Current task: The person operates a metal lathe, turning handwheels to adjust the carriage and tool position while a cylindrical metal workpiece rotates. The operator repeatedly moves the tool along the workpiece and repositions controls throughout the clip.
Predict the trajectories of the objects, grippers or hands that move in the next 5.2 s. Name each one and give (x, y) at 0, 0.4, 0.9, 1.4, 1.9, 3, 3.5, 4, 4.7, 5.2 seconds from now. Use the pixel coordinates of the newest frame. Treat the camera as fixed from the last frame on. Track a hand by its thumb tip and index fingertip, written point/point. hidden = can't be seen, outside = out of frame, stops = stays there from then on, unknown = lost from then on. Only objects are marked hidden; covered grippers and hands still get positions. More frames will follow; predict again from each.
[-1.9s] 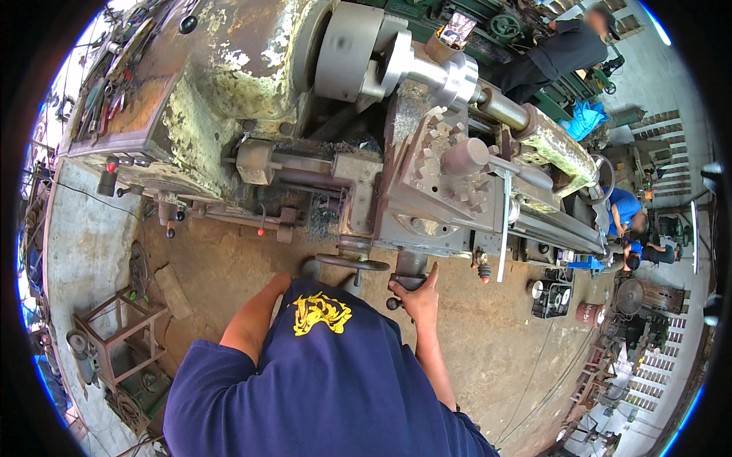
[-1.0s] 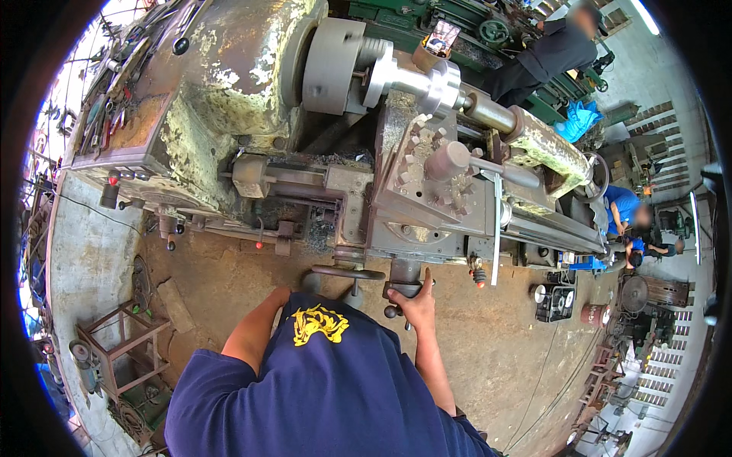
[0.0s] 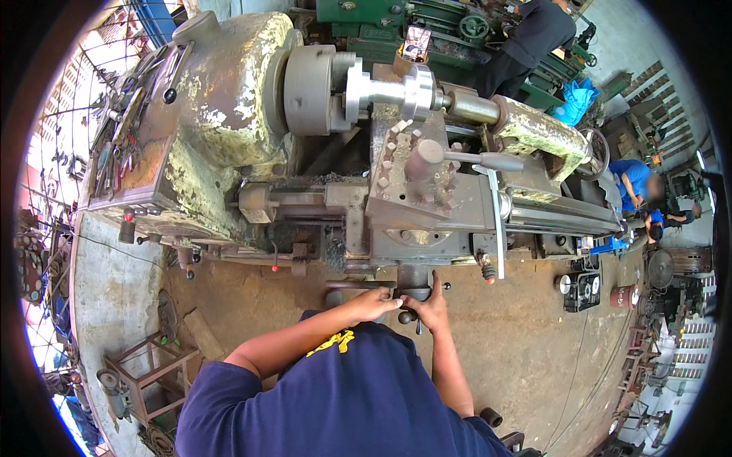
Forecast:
left hand: (398, 302)/(393, 296) (404, 294)/(398, 298) (407, 297)/(400, 300) (407, 304)/(406, 302) (408, 305)/(408, 303) (403, 298)/(390, 293) (404, 298)/(397, 297) stops
right hand: (404, 299)/(439, 273) (405, 299)/(437, 273) (406, 298)/(434, 272) (407, 298)/(429, 273) (410, 297)/(426, 272) (404, 300)/(436, 279) (405, 300)/(432, 273) (408, 299)/(428, 273) (412, 299)/(425, 274) (415, 298)/(422, 275)

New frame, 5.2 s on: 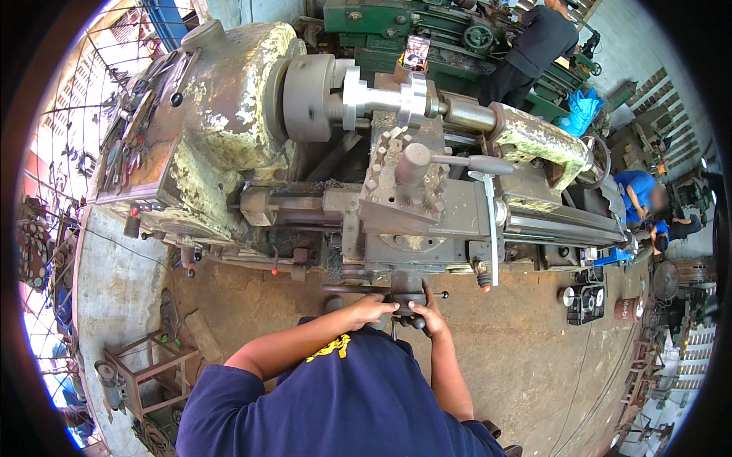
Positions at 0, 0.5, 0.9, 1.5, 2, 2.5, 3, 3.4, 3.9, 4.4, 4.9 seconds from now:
small dark cross-slide handwheel with crank handle: (407, 300) (407, 301) (407, 300) (406, 301) (405, 299) (407, 300) (412, 290) (415, 291) (420, 290) stops
left hand: (399, 304)/(392, 304) (397, 304)/(391, 305) (396, 305)/(389, 303) (398, 302)/(393, 304) (396, 303)/(395, 301) (376, 321)/(376, 315) (279, 334)/(274, 331) (273, 356)/(270, 357) (289, 330)/(286, 328) (281, 354)/(276, 350) (284, 347)/(280, 342)
right hand: (409, 304)/(419, 282) (413, 304)/(419, 281) (413, 302)/(421, 287) (399, 310)/(430, 288) (404, 310)/(426, 292) (399, 313)/(431, 298) (393, 298)/(444, 280) (398, 298)/(448, 272) (401, 297)/(449, 271) stops

